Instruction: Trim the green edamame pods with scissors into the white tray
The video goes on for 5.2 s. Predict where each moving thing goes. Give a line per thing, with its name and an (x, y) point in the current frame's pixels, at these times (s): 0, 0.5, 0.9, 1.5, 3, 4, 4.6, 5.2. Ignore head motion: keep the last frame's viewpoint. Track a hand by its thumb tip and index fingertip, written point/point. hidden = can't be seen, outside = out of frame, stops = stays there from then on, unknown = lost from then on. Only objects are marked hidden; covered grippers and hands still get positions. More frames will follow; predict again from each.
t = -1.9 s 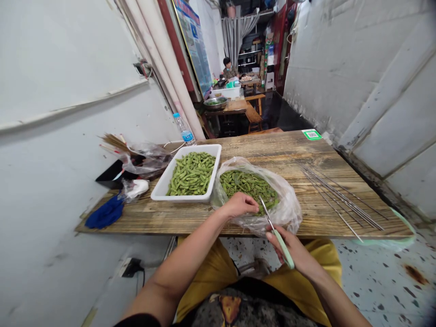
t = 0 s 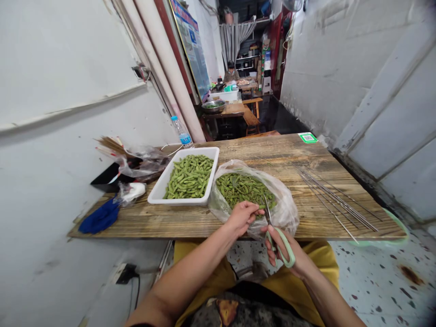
left hand: (263, 206)/(257, 210) (188, 172)/(189, 170) (247, 201)/(250, 204) (256, 206)/(255, 206) (259, 202)/(247, 207) (245, 202)/(243, 200) (246, 208)/(245, 207) (251, 207)/(252, 207)
right hand: (267, 227)/(265, 234) (271, 228)/(266, 232) (269, 230)/(266, 236) (264, 230)/(264, 239) (265, 227)/(260, 233) (264, 233)/(263, 242) (264, 234)/(262, 237) (264, 233)/(267, 245)

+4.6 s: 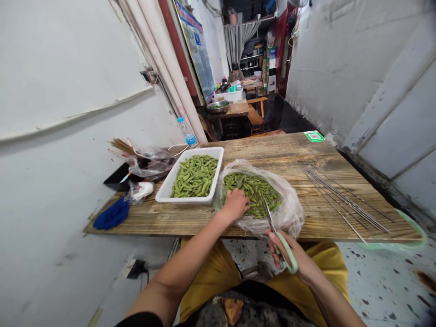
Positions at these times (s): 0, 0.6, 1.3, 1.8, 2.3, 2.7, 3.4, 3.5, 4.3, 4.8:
small bunch of green edamame pods: hidden (259, 205) (256, 208) (254, 198) (253, 207) (256, 201) (257, 215) (257, 214) (256, 202) (262, 210)
left hand: (250, 207)/(249, 206) (256, 206)/(257, 206) (255, 208)/(256, 208) (258, 199)/(255, 199) (254, 209)/(255, 210) (257, 201)/(258, 201) (262, 209)/(258, 218) (261, 206)/(259, 214) (256, 203)/(257, 203) (263, 209)/(264, 210)
right hand: (269, 233)/(267, 236) (268, 232)/(271, 244) (267, 232)/(274, 242) (271, 231)/(272, 246) (267, 234)/(265, 235) (266, 236)/(263, 237) (267, 239)/(269, 240) (268, 236)/(270, 239) (273, 232)/(274, 242) (271, 232)/(274, 241)

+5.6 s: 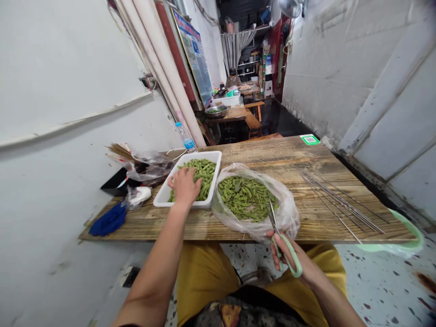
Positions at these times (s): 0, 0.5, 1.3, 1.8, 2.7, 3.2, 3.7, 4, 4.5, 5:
left hand: (202, 177)/(200, 171) (245, 206)/(245, 205) (250, 195)/(252, 194) (258, 207)/(259, 206) (265, 203)/(257, 206) (258, 204)/(262, 204) (259, 208)/(262, 214) (245, 193)/(249, 190) (254, 206)/(256, 207) (257, 197)/(256, 198)
right hand: (273, 234)/(270, 243) (268, 237)/(265, 239) (268, 237)/(267, 239) (267, 233)/(267, 241) (268, 231)/(270, 246) (268, 234)/(266, 234) (267, 235)/(268, 238) (271, 233)/(269, 233) (274, 231)/(274, 246) (274, 233)/(273, 245)

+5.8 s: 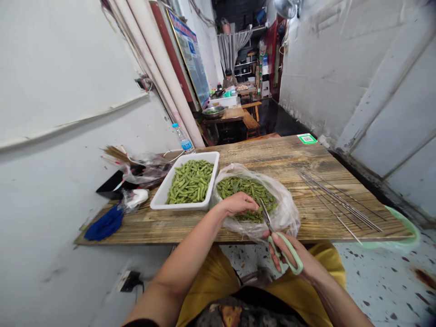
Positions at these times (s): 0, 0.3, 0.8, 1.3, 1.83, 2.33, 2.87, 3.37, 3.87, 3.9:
green edamame pod: (259, 211) (260, 212) (256, 201) (261, 207) (261, 211) (195, 179) hidden hidden hidden hidden
left hand: (262, 209)/(260, 213) (264, 214)/(261, 212) (259, 198)/(253, 197) (264, 201)/(255, 205) (265, 203)/(257, 209) (204, 175)/(203, 177) (242, 202)/(242, 205) (258, 211)/(258, 213) (258, 210)/(257, 211) (258, 208)/(257, 209)
right hand: (271, 234)/(267, 244) (268, 233)/(269, 242) (270, 231)/(266, 238) (267, 228)/(266, 239) (267, 228)/(267, 238) (270, 229)/(266, 231) (267, 235)/(263, 238) (262, 235)/(261, 239) (263, 237)/(263, 236) (263, 235)/(263, 235)

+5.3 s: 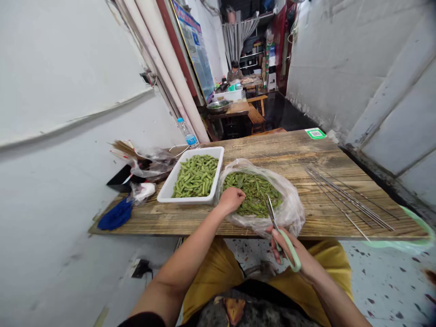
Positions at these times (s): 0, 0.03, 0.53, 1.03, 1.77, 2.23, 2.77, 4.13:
green edamame pod: hidden hidden (256, 196) (254, 194) (259, 196) (260, 200) (262, 202) (192, 181)
left hand: (243, 197)/(245, 198) (242, 199)/(244, 200) (257, 198)/(256, 198) (258, 190)/(253, 192) (261, 197)/(258, 195) (262, 195)/(258, 201) (267, 200)/(263, 206) (197, 178)/(198, 175)
right hand: (272, 230)/(267, 231) (271, 230)/(267, 231) (272, 230)/(268, 231) (269, 231)/(267, 237) (274, 226)/(269, 231) (265, 236)/(265, 229) (269, 230)/(270, 239) (276, 231)/(274, 231)

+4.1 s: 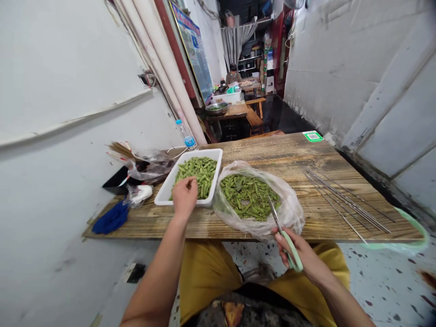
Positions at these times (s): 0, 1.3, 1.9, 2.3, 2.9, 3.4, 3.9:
scissors with pale green handles: (280, 230) (271, 232) (272, 231) (271, 229) (277, 230) stops
left hand: (195, 181)/(196, 178) (259, 213)/(255, 210) (256, 200)/(254, 197) (264, 204)/(258, 206) (250, 200)/(249, 201) (259, 199)/(255, 201) (247, 201)/(249, 199)
right hand: (275, 235)/(273, 234) (264, 239)/(262, 237) (267, 236)/(265, 234) (267, 232)/(270, 244) (278, 232)/(267, 232) (272, 232)/(269, 232) (271, 232)/(269, 232)

